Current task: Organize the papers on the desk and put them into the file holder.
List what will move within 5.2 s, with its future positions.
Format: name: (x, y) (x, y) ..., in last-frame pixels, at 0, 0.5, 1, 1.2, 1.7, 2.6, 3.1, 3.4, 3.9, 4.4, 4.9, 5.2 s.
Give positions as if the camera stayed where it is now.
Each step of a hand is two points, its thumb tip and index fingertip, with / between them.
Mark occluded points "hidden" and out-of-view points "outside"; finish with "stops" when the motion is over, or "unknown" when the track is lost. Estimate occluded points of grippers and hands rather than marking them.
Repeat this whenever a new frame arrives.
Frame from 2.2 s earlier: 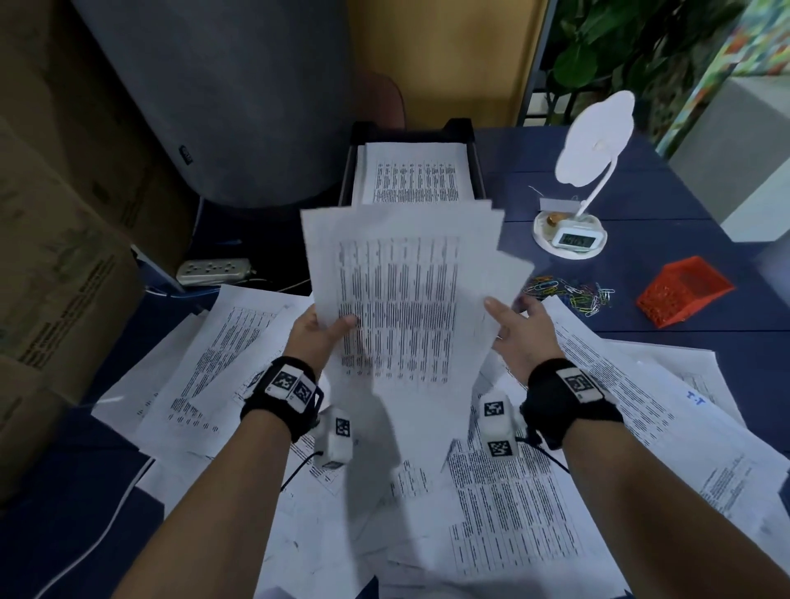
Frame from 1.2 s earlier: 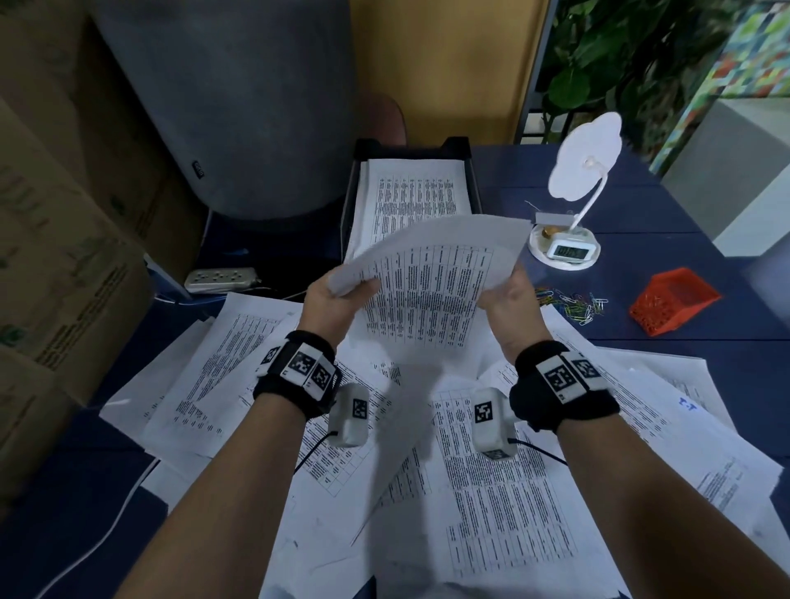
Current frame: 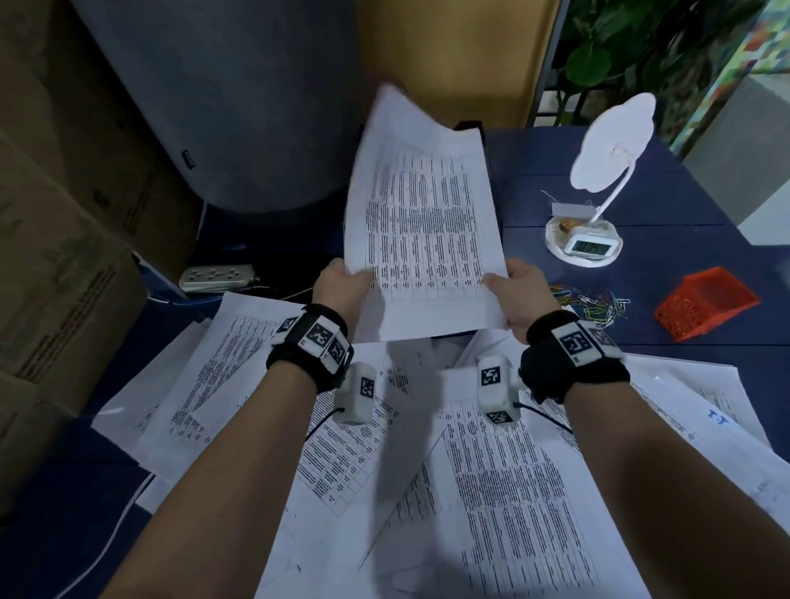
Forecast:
stack of printed sheets: (423, 225) (432, 174) (423, 204) (417, 204) (417, 204) (417, 204) (417, 204) (417, 204) (417, 204) (417, 204) hidden hidden
stack of printed sheets: (348, 442) (348, 442) (348, 442) (348, 442) (348, 442) (332, 424) (349, 422) (344, 352) (364, 290) (361, 233) (420, 193) (419, 205)
left hand: (367, 268)/(361, 278) (375, 258)/(364, 233) (373, 249)/(358, 230) (377, 256)/(358, 241) (314, 341)/(302, 333) (271, 393)/(242, 373) (278, 373)/(276, 349) (277, 310)/(225, 285) (303, 300)/(293, 284) (297, 243)/(288, 232) (351, 269)/(358, 245) (372, 266)/(363, 242)
right hand: (485, 275)/(478, 267) (494, 214)/(492, 206) (483, 239)/(476, 255) (480, 265)/(476, 264) (452, 318)/(447, 321) (405, 411)/(405, 408) (383, 410)/(384, 388) (385, 356)/(389, 343) (401, 314)/(414, 291) (431, 330)/(423, 322) (474, 270)/(472, 258) (483, 260)/(486, 240)

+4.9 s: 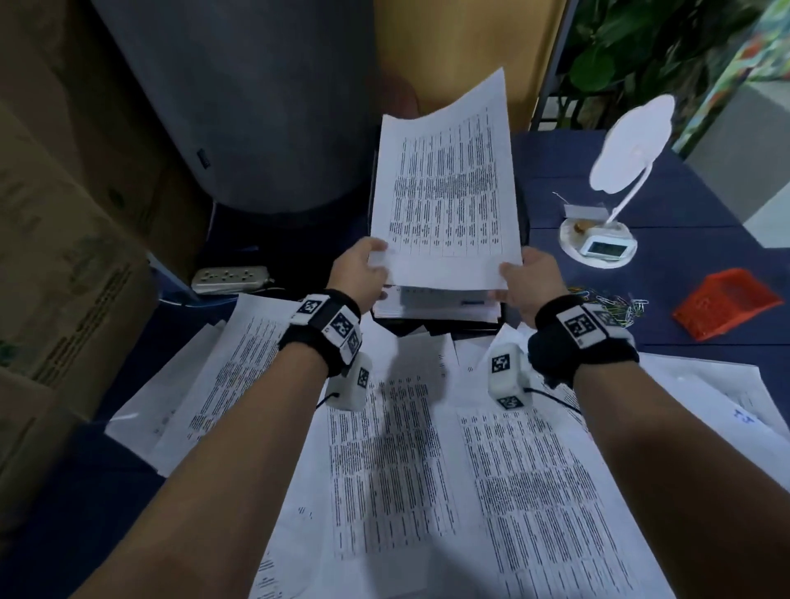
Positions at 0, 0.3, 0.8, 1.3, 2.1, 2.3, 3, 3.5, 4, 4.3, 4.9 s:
stack of printed sheets: (447, 191) (444, 204) stops
stack of printed sheets: (389, 459) (389, 459) (389, 459) (389, 459) (389, 459) (389, 459) (380, 463) (453, 435) (463, 468) (462, 460) (464, 444)
printed sheet with table: hidden hidden hidden hidden hidden hidden hidden (350, 424) (350, 424) (354, 425) (347, 408)
left hand: (378, 268)/(384, 244) (397, 266)/(387, 241) (403, 263)/(392, 262) (349, 310)/(339, 307) (338, 368)/(315, 348) (341, 387)/(320, 350) (341, 365)/(343, 354) (349, 357)/(342, 356) (357, 407)/(352, 349) (356, 410)/(360, 344) (314, 361)/(312, 352)
right hand: (503, 269)/(499, 257) (509, 259)/(512, 240) (503, 257)/(504, 253) (484, 302)/(483, 298) (440, 405)/(446, 405) (436, 405)/(449, 390) (437, 416)/(448, 392) (504, 401)/(505, 399) (511, 430)/(528, 421) (514, 417)/(534, 406) (517, 396)/(519, 390)

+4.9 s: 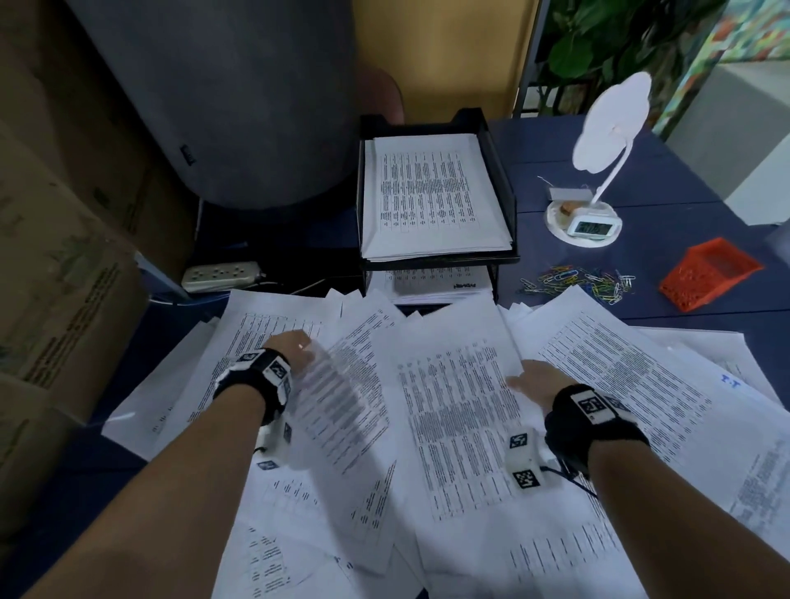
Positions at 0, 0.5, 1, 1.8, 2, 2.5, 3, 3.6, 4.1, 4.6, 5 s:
stack of printed sheets: (463, 422) (443, 342) (442, 227) (432, 192) (430, 189) (434, 195) stops
stack of printed sheets: (623, 383) (623, 383) (623, 383) (623, 383) (623, 383) (623, 383) (623, 383) (623, 383) (593, 368) (548, 409) (548, 422)
printed sheet with table: (346, 395) (378, 396) stops
left hand: (310, 351)/(307, 343) (385, 341)/(379, 336) (376, 300)/(372, 300) (389, 244)/(374, 233) (391, 243)/(377, 236) (397, 282)/(393, 254) (461, 388)/(460, 358) (523, 350)/(509, 347) (511, 359)/(510, 345) (475, 343)/(468, 340) (450, 362)/(464, 362)
right hand: (512, 373)/(514, 368) (500, 317)/(496, 314) (494, 256)/(489, 255) (494, 232)/(503, 223) (492, 233)/(495, 233) (521, 276)/(517, 279) (557, 414)/(564, 381) (572, 397)/(576, 399) (609, 372)/(600, 370) (618, 361)/(613, 361) (612, 374)/(604, 373)

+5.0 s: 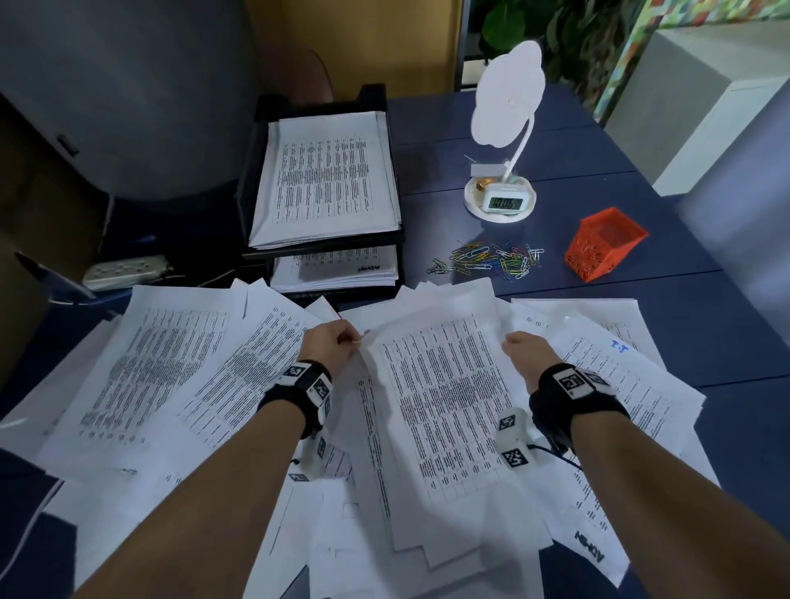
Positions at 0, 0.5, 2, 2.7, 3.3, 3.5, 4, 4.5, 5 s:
stack of printed sheets: (448, 398) (417, 446) (396, 256) (397, 242) (323, 171) (306, 162) (302, 158) (305, 163) (305, 163)
left hand: (347, 346)/(357, 345) (348, 359)/(351, 361) (342, 237)/(323, 215) (354, 296)/(355, 293) (288, 257)/(288, 233) (279, 248)/(276, 220) (285, 233)/(270, 219) (290, 243)/(286, 243) (337, 366)/(327, 334)
right hand: (507, 347)/(504, 347) (498, 352)/(488, 347) (465, 254)/(472, 217) (465, 323)/(459, 324) (418, 238)/(404, 237) (407, 229)/(389, 221) (391, 207)/(388, 195) (404, 228)/(400, 230) (449, 363)/(453, 346)

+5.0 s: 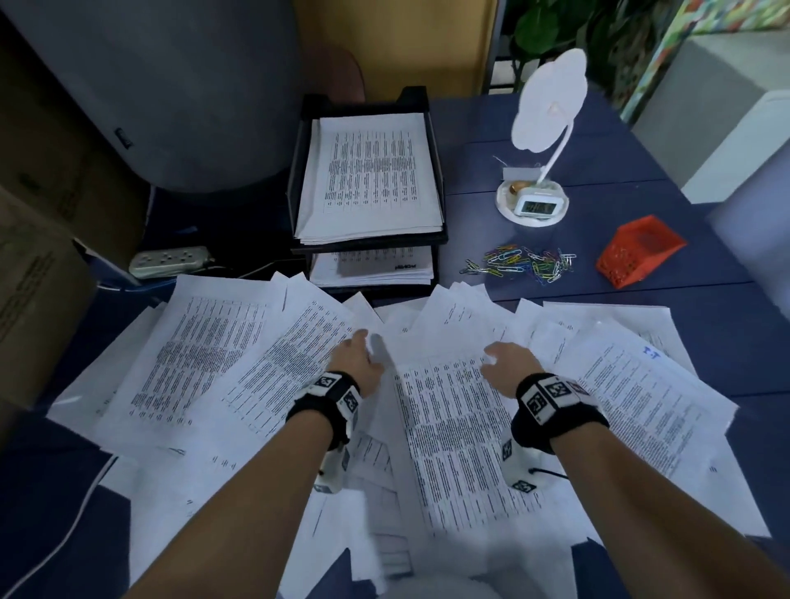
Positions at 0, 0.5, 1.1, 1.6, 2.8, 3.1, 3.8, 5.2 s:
printed sheet with table: (462, 438) (438, 408) (400, 279) (371, 219) (368, 175) stops
printed sheet with table: (284, 371) (284, 371) (284, 371) (284, 371) (284, 371) (284, 371) (300, 373) (230, 294)
left hand: (376, 360)/(365, 329) (377, 335)/(378, 325) (334, 313)/(311, 290) (325, 305)/(326, 283) (336, 225)/(330, 235) (330, 271)/(327, 244) (290, 351)/(259, 325) (241, 289)/(233, 283)
right hand: (485, 362)/(487, 346) (485, 357)/(508, 339) (460, 307)/(453, 311) (435, 256)/(436, 245) (431, 225)/(427, 241) (438, 262)/(433, 256) (415, 366)/(418, 335) (343, 300)/(343, 280)

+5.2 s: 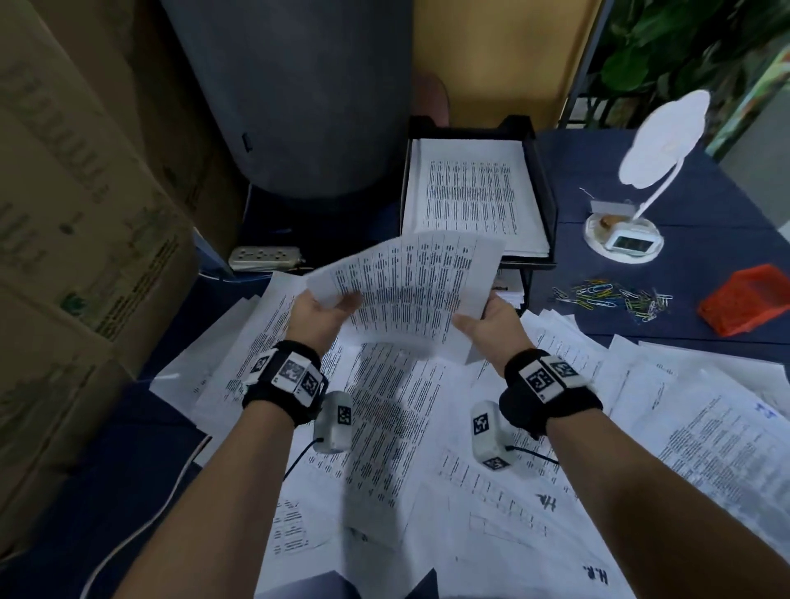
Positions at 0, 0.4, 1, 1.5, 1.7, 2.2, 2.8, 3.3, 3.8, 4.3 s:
printed sheet with table: (405, 294) (407, 337) (442, 380) (447, 379) (463, 361) (468, 360) (471, 357) (448, 410) (422, 331) (410, 292)
printed sheet with table: (257, 340) (257, 340) (282, 352) (341, 355) (387, 407) (393, 406) (396, 412) (435, 419) (415, 335) (406, 295)
left hand: (362, 291)/(354, 285) (341, 290)/(342, 315) (350, 391)/(326, 364) (391, 368)/(384, 381) (402, 363)/(390, 372) (358, 374)/(330, 345) (341, 362)/(291, 342) (377, 337)/(375, 329) (371, 312)/(350, 316) (357, 281)/(340, 259)
right hand: (452, 313)/(451, 293) (459, 335)/(452, 325) (498, 381)/(505, 380) (498, 382)/(509, 379) (500, 380)/(505, 385) (498, 378)/(498, 372) (496, 386)/(492, 366) (476, 381)/(484, 363) (479, 312)/(473, 294) (465, 286)/(468, 261)

